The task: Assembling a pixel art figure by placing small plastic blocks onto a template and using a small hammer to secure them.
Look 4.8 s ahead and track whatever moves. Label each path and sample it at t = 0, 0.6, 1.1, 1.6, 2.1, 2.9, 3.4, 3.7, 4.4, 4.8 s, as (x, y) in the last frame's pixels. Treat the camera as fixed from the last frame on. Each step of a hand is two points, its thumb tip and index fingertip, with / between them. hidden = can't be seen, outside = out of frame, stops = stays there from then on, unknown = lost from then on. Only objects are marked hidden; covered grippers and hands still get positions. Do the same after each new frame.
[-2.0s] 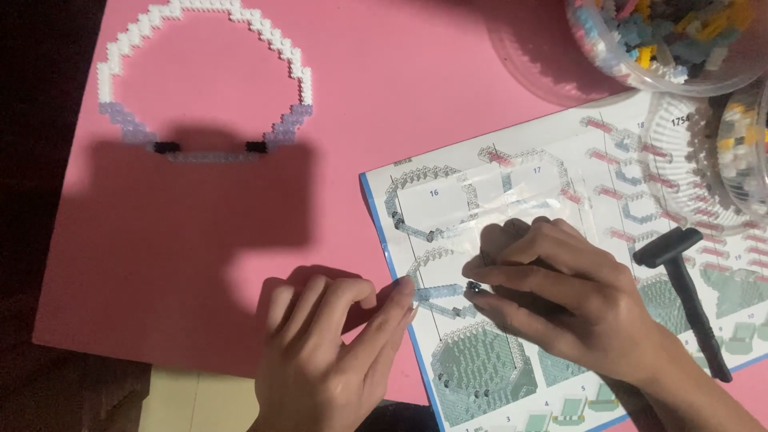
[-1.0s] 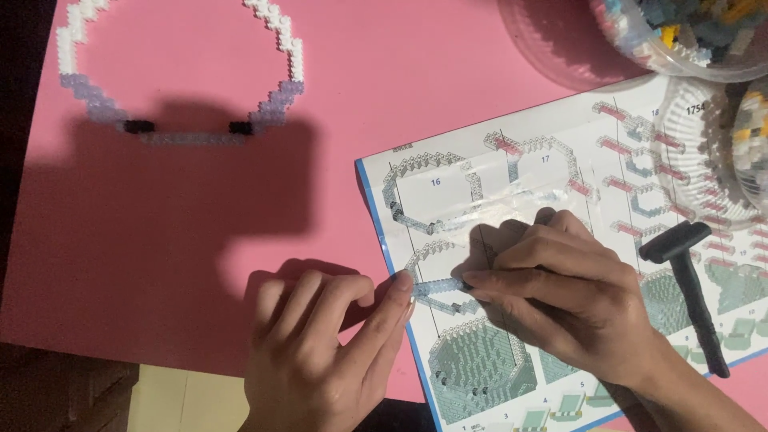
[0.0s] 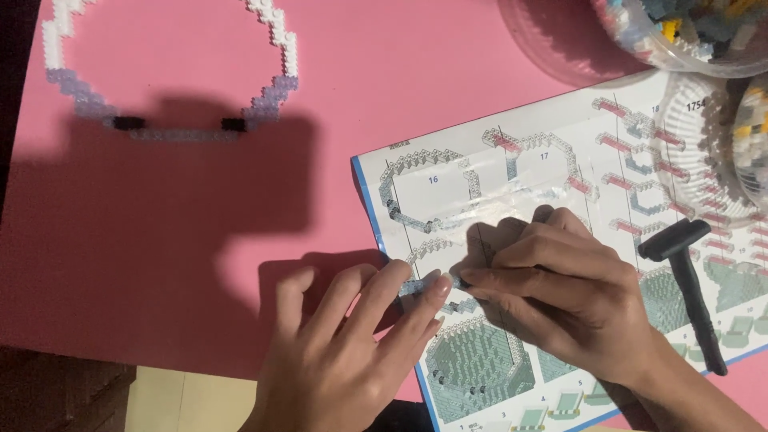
translucent blue block strip with black ends: (419, 286) (416, 288) (413, 290) (418, 300) (411, 297) (418, 299) (416, 294) (414, 294) (412, 300) (413, 302)
tiny black block: (463, 283) hidden hidden (448, 290) (436, 279) (438, 273) stops
left hand: (436, 301)/(440, 283) (436, 298)/(440, 282) (438, 305)/(440, 280) (420, 298)/(427, 303) (445, 307)/(435, 284) (440, 321)/(439, 291) (447, 318)/(439, 283) (448, 318)/(435, 284) (446, 324)/(436, 292) (441, 316)/(441, 292)
right hand: (479, 287)/(466, 277) (468, 304)/(473, 277) (452, 320)/(467, 285) outside outside (473, 297)/(475, 265) (455, 282)/(450, 249) (456, 285)/(464, 266) (448, 290)/(447, 260) (463, 287)/(450, 268)

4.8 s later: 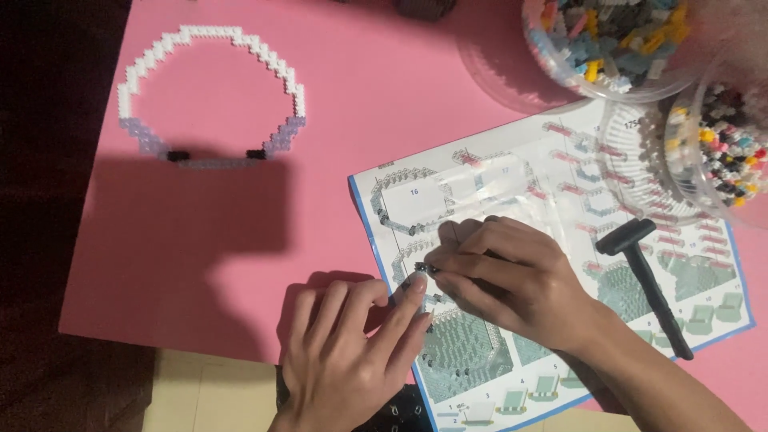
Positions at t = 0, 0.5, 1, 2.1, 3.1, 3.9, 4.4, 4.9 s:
left hand: (426, 302)/(424, 280) (427, 303)/(430, 275) (429, 305)/(430, 282) (425, 304)/(414, 300) (434, 306)/(429, 279) stops

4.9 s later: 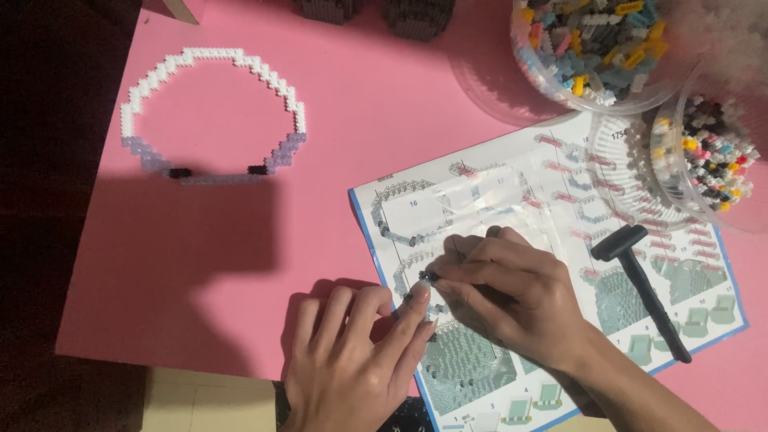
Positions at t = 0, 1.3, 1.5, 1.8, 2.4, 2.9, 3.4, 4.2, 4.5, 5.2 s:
small black hammer: (641, 284) (641, 284) (641, 284) (646, 286) (510, 319) (597, 292) (633, 268) (647, 274) stops
translucent blue block strip with black ends: (406, 301) (402, 306) (405, 301) (406, 305) (403, 303) (405, 295) (419, 315) (423, 301) (429, 285) (426, 277)
tiny black block: (424, 275) (423, 278) (421, 276) (424, 278) (423, 277) hidden hidden (447, 292) (455, 277) (451, 275)
tiny black block: (433, 277) (430, 277) (430, 277) (433, 280) (431, 277) hidden hidden (448, 300) (457, 285) (451, 283)
left hand: (433, 315)/(426, 289) (430, 317)/(422, 292) (429, 314)/(427, 290) (433, 312)/(423, 297) (431, 313)/(419, 299) (427, 318)/(424, 279) (465, 338)/(406, 294) (432, 301)/(390, 297) (410, 281)/(396, 280) (420, 297)/(391, 204)
right hand: (447, 286)/(438, 271) (434, 318)/(441, 288) (496, 283)/(491, 250) (660, 314)/(681, 301) (551, 351)/(541, 331) (641, 330)/(620, 318) (657, 309)/(664, 307) (683, 305)/(734, 304) (596, 340)/(633, 323) (439, 335)/(469, 259)

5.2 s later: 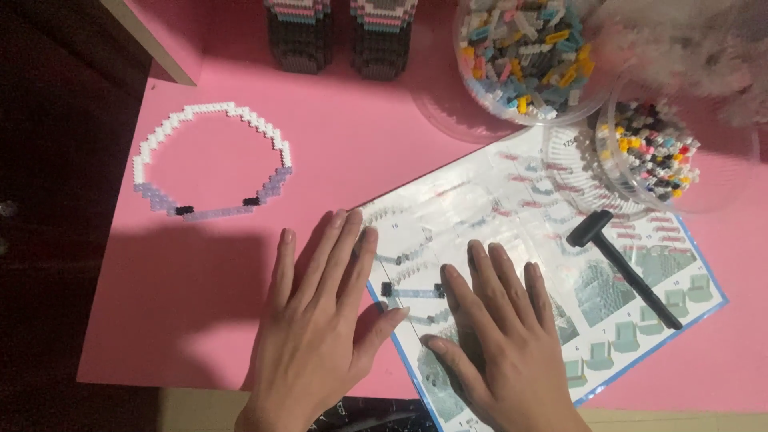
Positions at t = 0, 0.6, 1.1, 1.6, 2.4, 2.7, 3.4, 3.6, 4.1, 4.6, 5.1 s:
left hand: (407, 309)/(371, 228) (426, 299)/(372, 204) (423, 294)/(379, 208) (419, 294)/(389, 215) (403, 317)/(391, 281) (433, 371)/(422, 290) (433, 362)/(420, 285) (433, 361)/(420, 285) (433, 361)/(418, 285) (432, 354)/(420, 289) (430, 347)/(412, 311)
right hand: (430, 344)/(447, 269) (711, 155)/(712, 154) (639, 114)/(649, 99) (535, 88)/(532, 76) (439, 273)/(441, 262) (442, 303)/(440, 268) (441, 291)/(428, 267) (439, 293)/(430, 269) (441, 296)/(432, 272) (433, 297)/(420, 269) (431, 287)/(435, 283)

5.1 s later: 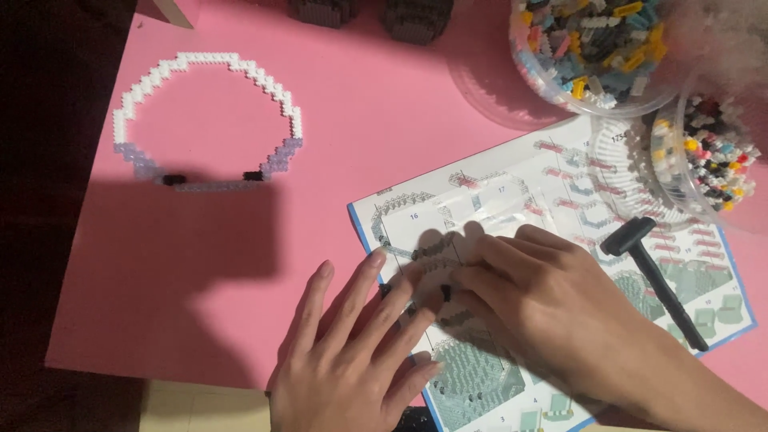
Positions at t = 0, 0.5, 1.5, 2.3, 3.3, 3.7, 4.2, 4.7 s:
small black hammer: (654, 276) (654, 276) (521, 329) (595, 327) (664, 292) stops
translucent blue block strip with black ends: (415, 296) (417, 296) (416, 296) (412, 294) (397, 297) (395, 297) (409, 292) (398, 295)
tiny black block: (445, 289) (445, 290) hidden (439, 289) hidden hidden (415, 284) (417, 288)
tiny black block: (446, 298) (447, 299) hidden (440, 298) hidden hidden (417, 293) (419, 296)
tiny light blue block: (453, 287) (452, 286) hidden (447, 286) hidden hidden (423, 278) (425, 284)
left hand: (448, 357)/(428, 312) (447, 361)/(439, 292) (442, 355)/(440, 292) (441, 355)/(430, 292) (440, 350)/(439, 279) (439, 348)/(436, 278) (449, 361)/(413, 265) (434, 364)/(396, 276)
right hand: (453, 289)/(457, 284) (566, 296)/(581, 256) (530, 337)/(550, 346) (640, 351)/(617, 335) (737, 178)/(742, 179) (691, 157)/(680, 143) (676, 142)/(681, 136) unknown

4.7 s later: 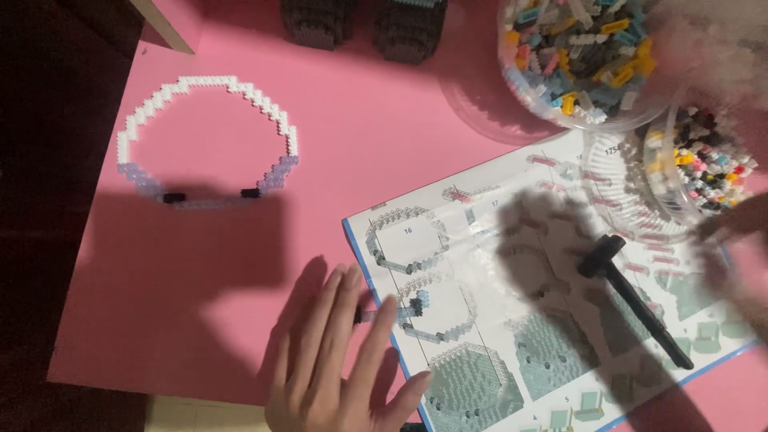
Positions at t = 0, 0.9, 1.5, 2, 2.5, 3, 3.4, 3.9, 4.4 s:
tiny black block: (415, 304) (419, 288) (403, 300) stops
tiny black block: (418, 312) (421, 297) (408, 309) stops
tiny light blue block: (424, 299) (424, 282) (409, 291) stops
printed instruction sheet: (550, 283) (550, 283) (542, 287) (542, 284) (548, 289) (550, 305) (541, 293) (548, 294) (547, 279)
large clear tub of colorful blocks: (578, 53) (578, 53) (578, 53) (578, 53) (578, 53) (658, 64) (693, 62) (655, 71) (637, 75)
left hand: (430, 382)/(391, 294) (438, 371)/(410, 285) (428, 338)/(396, 253) (437, 338)/(390, 256) (529, 254)/(490, 175) (590, 85)/(580, 109) (619, 79)/(606, 108) (593, 86)/(583, 104) (404, 310)/(393, 299)

